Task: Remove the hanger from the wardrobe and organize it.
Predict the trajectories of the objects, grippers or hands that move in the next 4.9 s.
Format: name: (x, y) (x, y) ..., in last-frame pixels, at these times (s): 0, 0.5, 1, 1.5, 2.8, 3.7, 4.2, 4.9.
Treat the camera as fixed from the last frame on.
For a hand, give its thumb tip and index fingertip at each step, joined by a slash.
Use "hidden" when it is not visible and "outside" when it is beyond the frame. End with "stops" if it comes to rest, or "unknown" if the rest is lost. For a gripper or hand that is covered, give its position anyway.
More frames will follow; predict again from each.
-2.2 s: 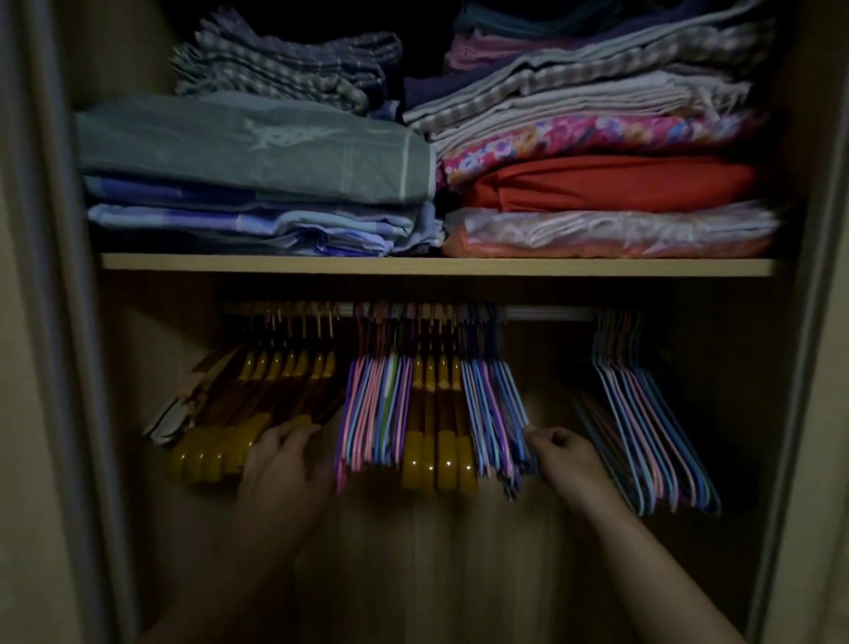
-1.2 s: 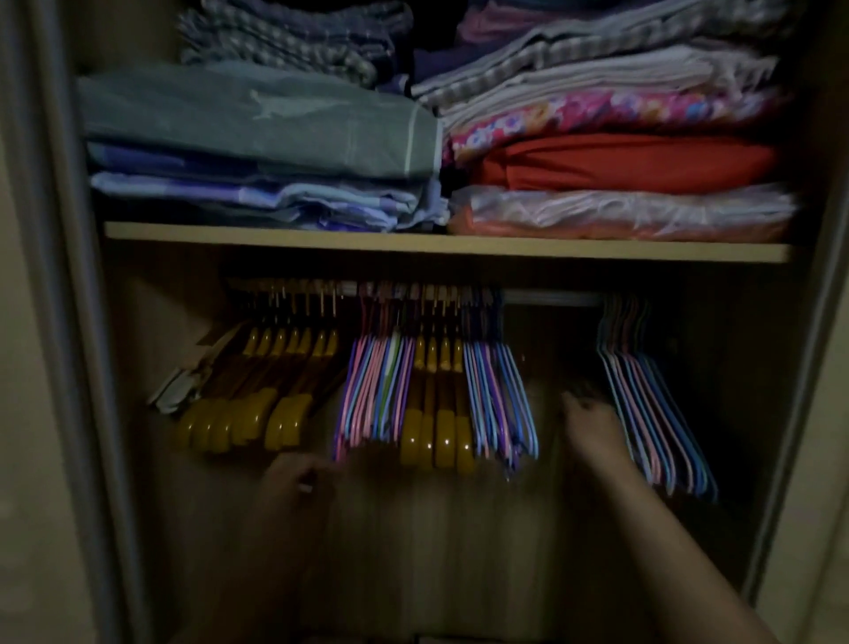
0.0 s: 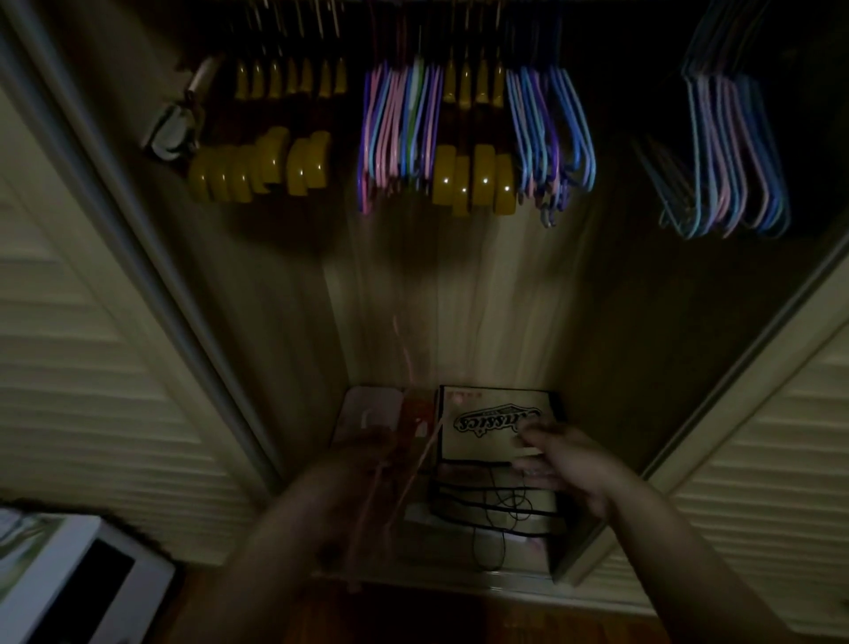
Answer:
pink wire hanger: (401, 465) (460, 427) (600, 303) (705, 53) hidden hidden hidden hidden
light blue wire hanger: hidden hidden hidden hidden (580, 117) (630, 62) (552, 316) (427, 435)
left hand: (399, 447)/(414, 450) (466, 396)/(471, 409) (491, 327)/(514, 335) (439, 101)/(460, 110) (412, 150)/(425, 163) (399, 166)/(414, 177) (430, 375)/(438, 377) (310, 496)/(312, 512)
right hand: (519, 431)/(512, 427) (482, 441)/(461, 455) (630, 345)/(612, 364) (724, 116)/(713, 133) (572, 151)/(576, 160) (656, 60)/(657, 45) (586, 309)/(578, 306) (557, 388)/(546, 385)

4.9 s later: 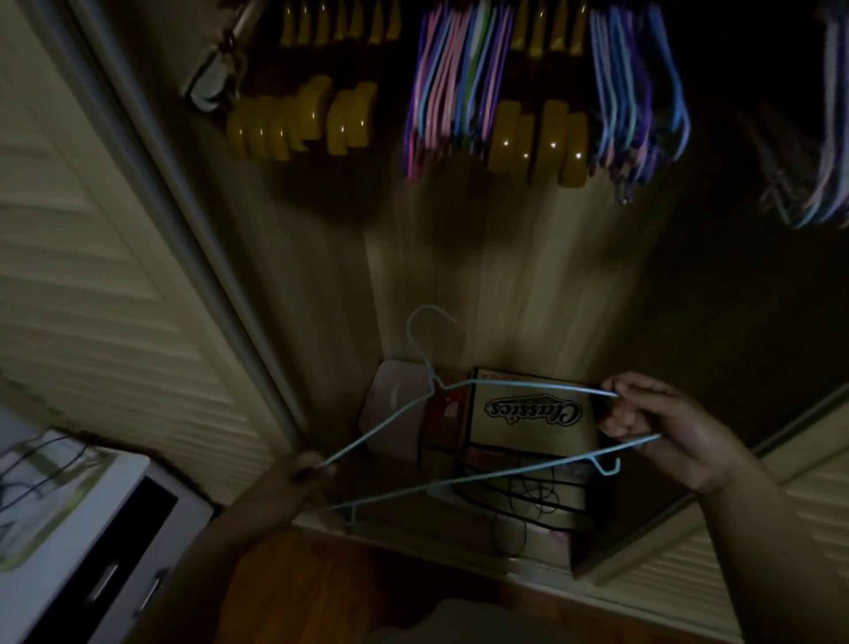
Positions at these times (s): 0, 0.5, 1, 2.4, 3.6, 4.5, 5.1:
light blue wire hanger: (458, 428) (510, 415) (561, 402) (805, 35) (845, 25) stops
lavender wire hanger: hidden hidden hidden hidden (669, 79) (730, 27) (639, 304)
right hand: (611, 393)/(598, 389) (494, 447)/(487, 444) (558, 433)/(546, 430) (790, 87)/(788, 86) (680, 88)/(659, 102) (750, 11)/(722, 15) (826, 121)/(796, 135)

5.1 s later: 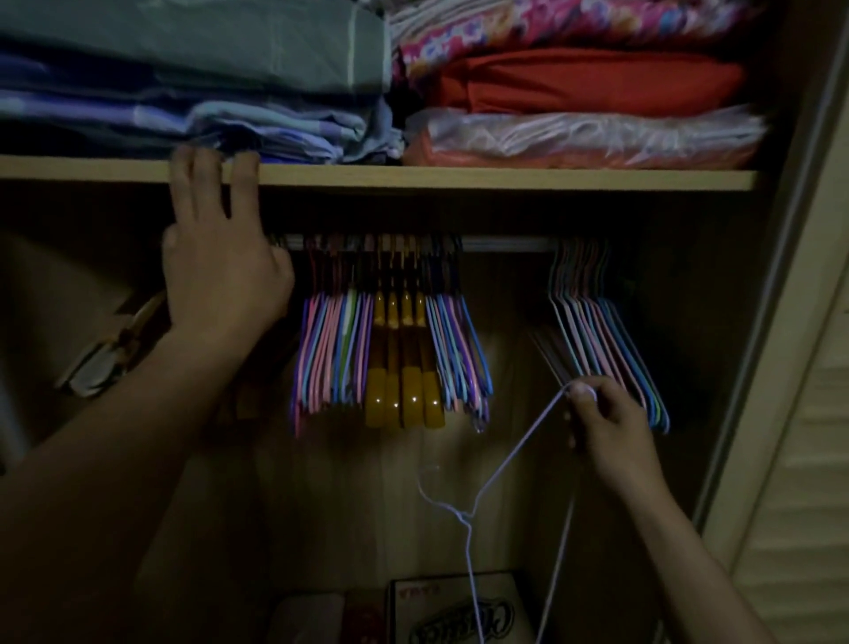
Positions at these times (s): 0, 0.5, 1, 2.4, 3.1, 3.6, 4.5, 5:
lavender wire hanger: (511, 524) (434, 478) (429, 464) (556, 365) (553, 307) (568, 349) stops
bright blue hanger: (479, 343) (479, 343) (479, 343) (479, 343) (479, 343) (474, 337) (518, 327) (496, 305)
left hand: (272, 248)/(242, 158) (338, 239)/(318, 177) (434, 359)/(428, 376) (364, 220)/(363, 135) (345, 253)/(331, 154) (343, 252)/(330, 151) (351, 249)/(329, 154) (342, 247)/(328, 152)
right hand: (574, 384)/(562, 392) (500, 275)/(482, 290) (500, 260)/(484, 248) (552, 349)/(556, 305) (513, 305)/(519, 298) (472, 342)/(468, 352) (561, 338)/(552, 316) (529, 250)/(516, 254)

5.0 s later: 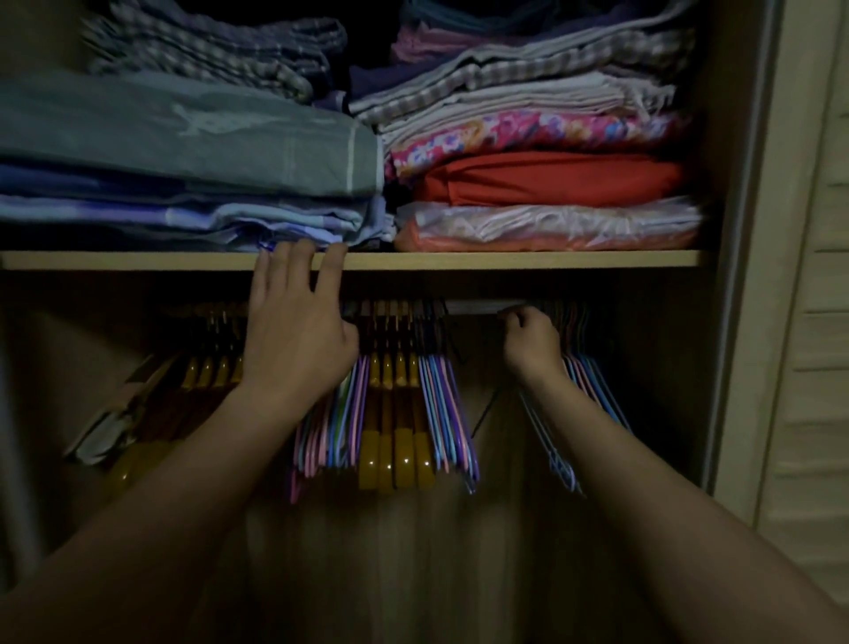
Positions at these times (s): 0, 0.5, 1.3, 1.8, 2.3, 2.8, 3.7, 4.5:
bright blue hanger: (484, 365) (521, 641) outside (484, 603) (538, 508) (566, 447) (546, 383) (558, 407)
left hand: (340, 322)/(329, 243) (363, 330)/(343, 250) outside (505, 582)/(521, 589) (538, 449)/(550, 449) (440, 386)/(448, 364) (288, 339)/(276, 244) (291, 337)/(274, 244)
right hand: (511, 316)/(500, 319) (533, 492)/(525, 506) (602, 486)/(594, 504) (598, 480)/(581, 472) (564, 580)/(560, 516) (614, 538)/(610, 486) (549, 410)/(550, 391) (462, 425)/(452, 436)

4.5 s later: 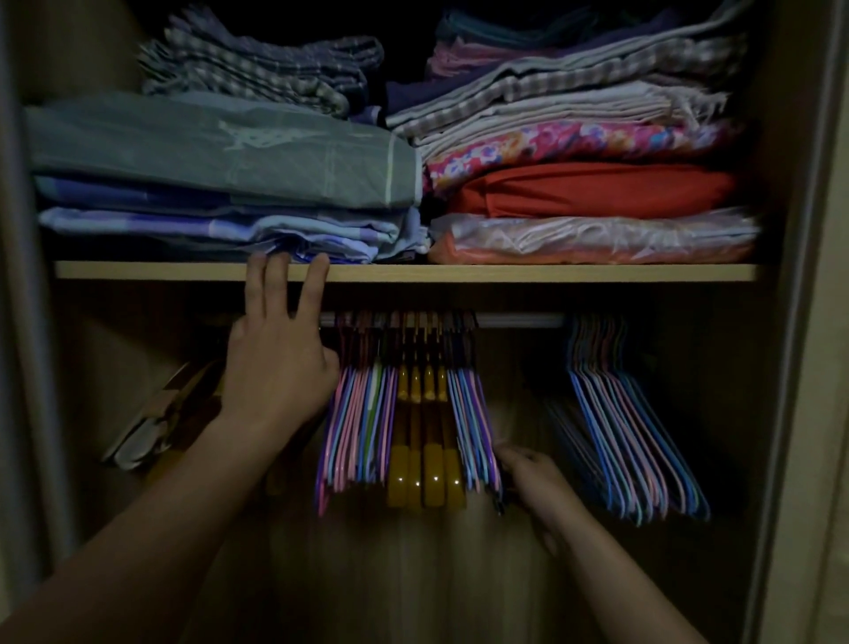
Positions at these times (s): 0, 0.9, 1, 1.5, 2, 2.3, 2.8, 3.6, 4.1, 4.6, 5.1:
purple hanger: (490, 428) (529, 393) (534, 382) (529, 519) outside outside outside (584, 496) (571, 404) (582, 416) (582, 416)
left hand: (325, 348)/(312, 255) (327, 346)/(311, 254) (327, 346)/(310, 254) (329, 354)/(314, 256) outside outside outside (439, 540)/(468, 536) (417, 446)/(438, 454) (390, 462)/(405, 471) (382, 459)/(400, 468)
right hand: (495, 443)/(483, 455) (550, 396)/(537, 382) (558, 373)/(542, 362) (537, 450)/(525, 450) outside (577, 642)/(554, 641) outside (633, 544)/(611, 531) (579, 434)/(571, 437) (514, 420)/(516, 409) (501, 430)/(495, 432)

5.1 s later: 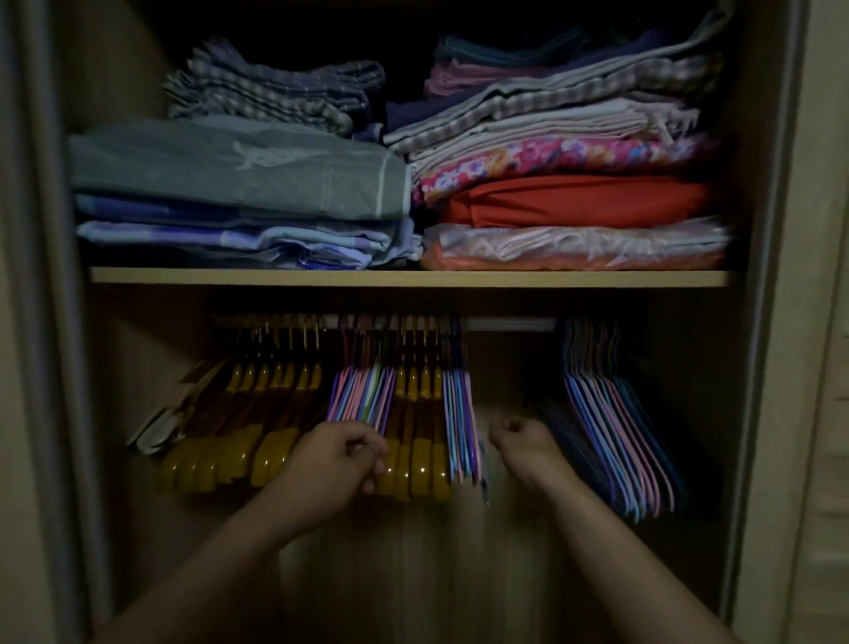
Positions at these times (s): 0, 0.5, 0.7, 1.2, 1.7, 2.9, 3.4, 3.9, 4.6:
pale blue notched hanger: (482, 451) (500, 426) (520, 392) (516, 502) outside outside (565, 518) (553, 408) (574, 416)
left hand: (371, 447)/(386, 455) (373, 461)/(390, 471) (371, 464)/(388, 474) (383, 553)/(403, 554) outside outside (394, 507)/(407, 522) (391, 471)/(403, 487) (367, 453)/(377, 468)
right hand: (487, 426)/(483, 428) (495, 437)/(499, 414) (526, 371)/(525, 354) (511, 424)/(507, 424) (543, 601)/(521, 604) outside (601, 562)/(592, 597) (565, 451)/(562, 445) (587, 449)/(588, 445)

